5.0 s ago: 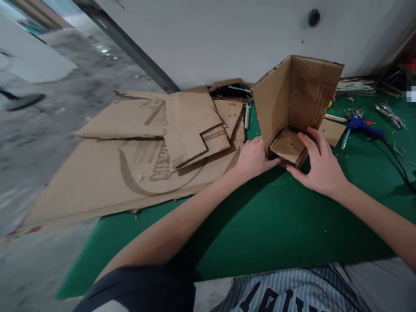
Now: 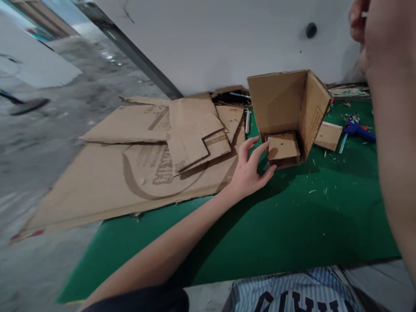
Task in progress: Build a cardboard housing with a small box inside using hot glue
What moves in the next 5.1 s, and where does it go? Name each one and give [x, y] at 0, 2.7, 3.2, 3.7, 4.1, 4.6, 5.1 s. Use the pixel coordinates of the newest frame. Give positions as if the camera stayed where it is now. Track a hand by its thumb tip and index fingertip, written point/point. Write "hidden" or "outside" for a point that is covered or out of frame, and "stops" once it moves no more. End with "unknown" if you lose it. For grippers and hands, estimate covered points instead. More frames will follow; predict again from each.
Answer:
cardboard housing with small inner box: [287, 119] [287, 119] [287, 119] [287, 119] [291, 89] [289, 90] [289, 104]
long thin metal wire: hidden hidden hidden hidden [259, 65] [264, 68] [237, 73]

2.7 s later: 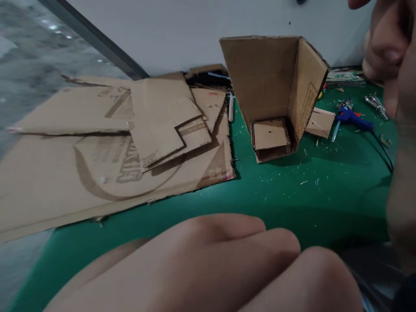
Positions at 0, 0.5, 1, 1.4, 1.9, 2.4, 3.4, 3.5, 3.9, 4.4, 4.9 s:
cardboard housing with small inner box: [273, 100] [273, 100] [273, 100] [278, 65] [276, 65] [278, 85] [276, 89] [276, 90] [273, 91] [274, 94] [276, 95]
long thin metal wire: hidden hidden hidden [230, 16] [239, 27] [204, 35] [239, 27] [233, 29] [237, 24] [212, 31] [226, 25]

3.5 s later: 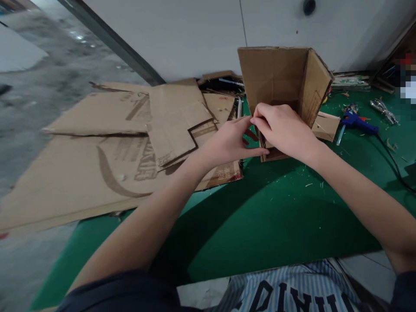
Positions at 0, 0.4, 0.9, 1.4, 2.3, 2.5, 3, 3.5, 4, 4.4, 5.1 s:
cardboard housing with small inner box: [283, 95] [280, 97] [281, 100] [283, 100] [281, 102] [281, 102] [296, 97] [302, 95] [300, 96] [299, 98] [311, 87]
long thin metal wire: [246, 42] [249, 37] [226, 44] [239, 38] [234, 30] [239, 36] [267, 37] [285, 49] [270, 41] [268, 44] [300, 70]
left hand: [269, 152]/[261, 133] [265, 153]/[259, 136] [265, 153]/[258, 137] [263, 153]/[259, 139] [256, 147]/[250, 135] [245, 139]/[243, 110] [274, 161]/[261, 109] [277, 160]/[263, 109] [276, 161]/[261, 107] [276, 163]/[260, 107] [278, 162]/[263, 103]
right hand: [255, 118]/[254, 125] [254, 120]/[256, 128] [255, 126]/[254, 130] [258, 125]/[257, 129] [257, 128]/[257, 133] [257, 128]/[259, 134] [264, 124]/[268, 131] [267, 125]/[275, 131] [264, 128]/[272, 134] [265, 129]/[272, 134] [274, 113]/[279, 120]

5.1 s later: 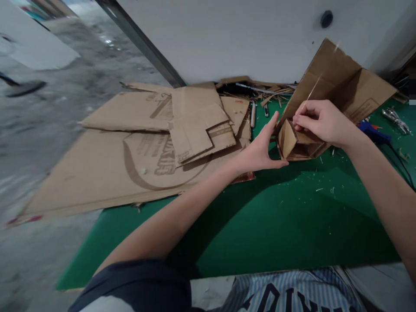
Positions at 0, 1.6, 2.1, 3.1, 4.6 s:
cardboard housing with small inner box: [328, 95] [292, 127] [294, 126] [296, 126] [298, 125]
long thin metal wire: [318, 80] hidden hidden hidden [349, 88]
left hand: [291, 165]/[279, 109] [292, 147]/[268, 101] [294, 147]/[276, 122] [292, 146]/[273, 125] [293, 155]/[281, 136]
right hand: [290, 118]/[295, 125] [315, 87]/[308, 117] [313, 93]/[309, 119] [311, 101]/[309, 122] [309, 103]/[314, 123]

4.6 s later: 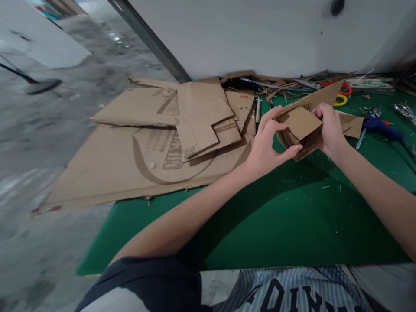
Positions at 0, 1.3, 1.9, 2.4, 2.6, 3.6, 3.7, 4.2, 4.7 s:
cardboard housing with small inner box: [306, 120] [320, 101] [334, 73] [335, 52] [326, 38] [293, 60] [292, 62] [293, 82] [297, 89]
long thin metal wire: [361, 80] [352, 60] [371, 19] [322, 29] outside [254, 31] [253, 33] [256, 19] [273, 28]
left hand: [300, 151]/[287, 131] [302, 149]/[290, 114] [298, 149]/[280, 114] [293, 145]/[265, 103] [283, 139]/[251, 92] [281, 136]/[252, 82] [280, 136]/[252, 83] [280, 137]/[256, 91] [283, 142]/[262, 97]
right hand: [318, 97]/[322, 118] [313, 87]/[319, 115] [304, 85]/[315, 108] [312, 84]/[305, 87] [293, 114]/[284, 82] [303, 109]/[309, 70] [303, 110]/[308, 72] [342, 128]/[344, 119] [312, 141]/[322, 144]

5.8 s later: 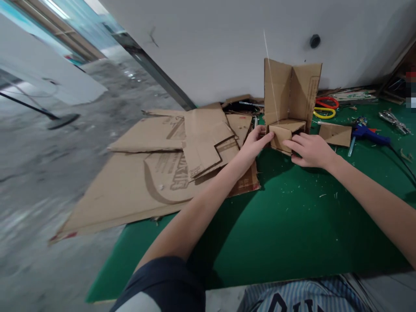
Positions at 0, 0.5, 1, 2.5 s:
cardboard housing with small inner box: [289, 110] [287, 112] [285, 112] [269, 111]
long thin metal wire: [271, 78] [286, 75] [292, 77] [268, 99]
left hand: [274, 132]/[271, 133] [270, 127]/[273, 126] [273, 136]/[272, 119] [272, 132]/[261, 117]
right hand: [292, 153]/[284, 145] [293, 154]/[285, 141] [292, 154]/[287, 137] [288, 146]/[284, 150]

